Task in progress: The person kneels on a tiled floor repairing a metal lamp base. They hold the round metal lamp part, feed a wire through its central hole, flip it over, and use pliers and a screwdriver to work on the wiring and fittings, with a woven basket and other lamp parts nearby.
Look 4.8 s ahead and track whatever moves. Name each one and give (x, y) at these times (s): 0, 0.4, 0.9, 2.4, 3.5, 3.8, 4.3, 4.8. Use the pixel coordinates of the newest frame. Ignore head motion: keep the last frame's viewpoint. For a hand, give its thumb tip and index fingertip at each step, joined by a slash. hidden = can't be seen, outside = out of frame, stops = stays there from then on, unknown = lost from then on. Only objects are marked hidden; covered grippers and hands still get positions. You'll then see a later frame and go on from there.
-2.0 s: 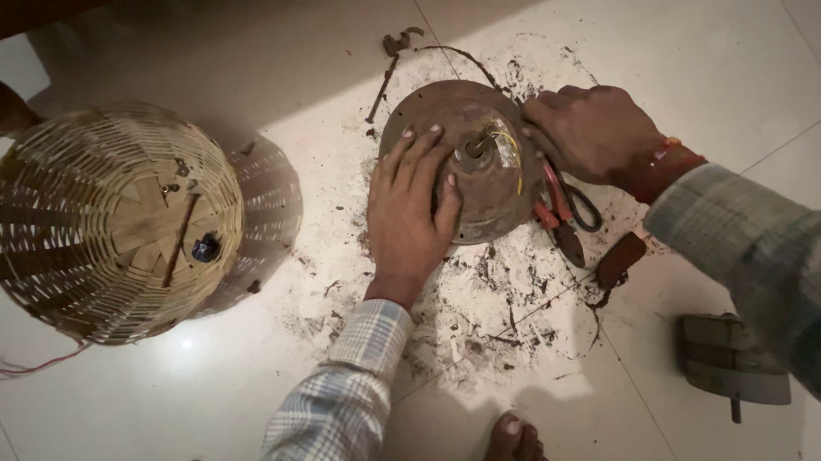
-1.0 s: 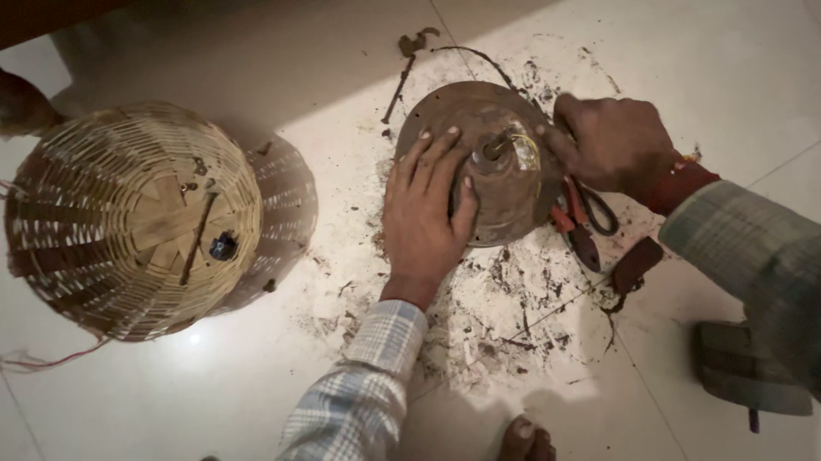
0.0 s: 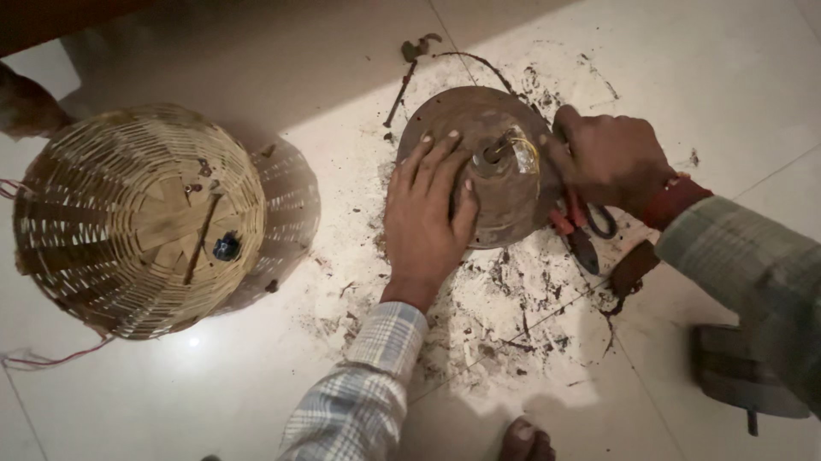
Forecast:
left hand: (467, 184)/(465, 151) (465, 185)/(463, 151) (470, 188)/(462, 150) (453, 176)/(421, 134) (487, 182)/(462, 154) (490, 183)/(462, 148) (492, 181)/(439, 116) (525, 260)/(450, 220)
right hand: (552, 142)/(572, 135) (548, 138)/(557, 126) (544, 138)/(552, 145) (481, 163)/(469, 132) (547, 84)/(548, 77) (548, 104)/(553, 93) (571, 120)/(577, 116) (564, 117)/(562, 121)

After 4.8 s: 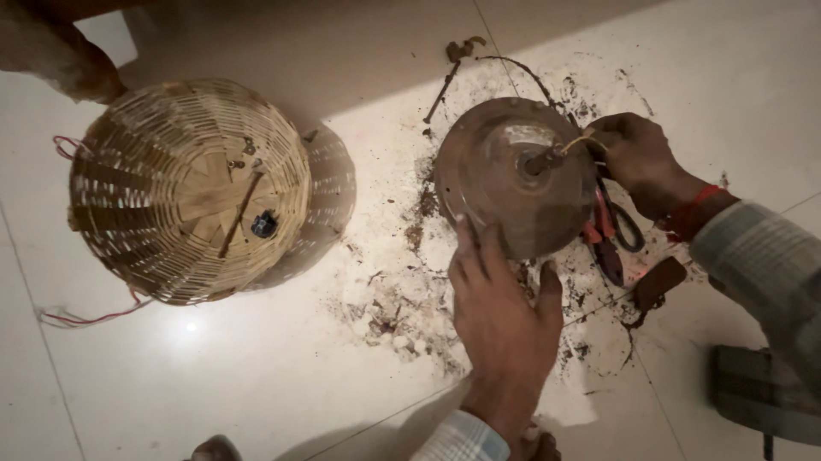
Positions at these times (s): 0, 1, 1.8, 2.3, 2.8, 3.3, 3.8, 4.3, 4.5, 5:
round rusty metal lamp base: (516, 178) (507, 166) stops
left hand: (547, 267)/(475, 220) (499, 258)/(490, 251) (499, 218)/(453, 149) stops
right hand: (593, 131)/(589, 135) (587, 119)/(592, 112) (574, 129)/(572, 117) (579, 133)/(574, 121) (575, 129)/(576, 121) (567, 134)/(572, 119) (570, 134)/(586, 125) (562, 125)/(575, 117) (566, 123)/(579, 134) (567, 123)/(583, 128)

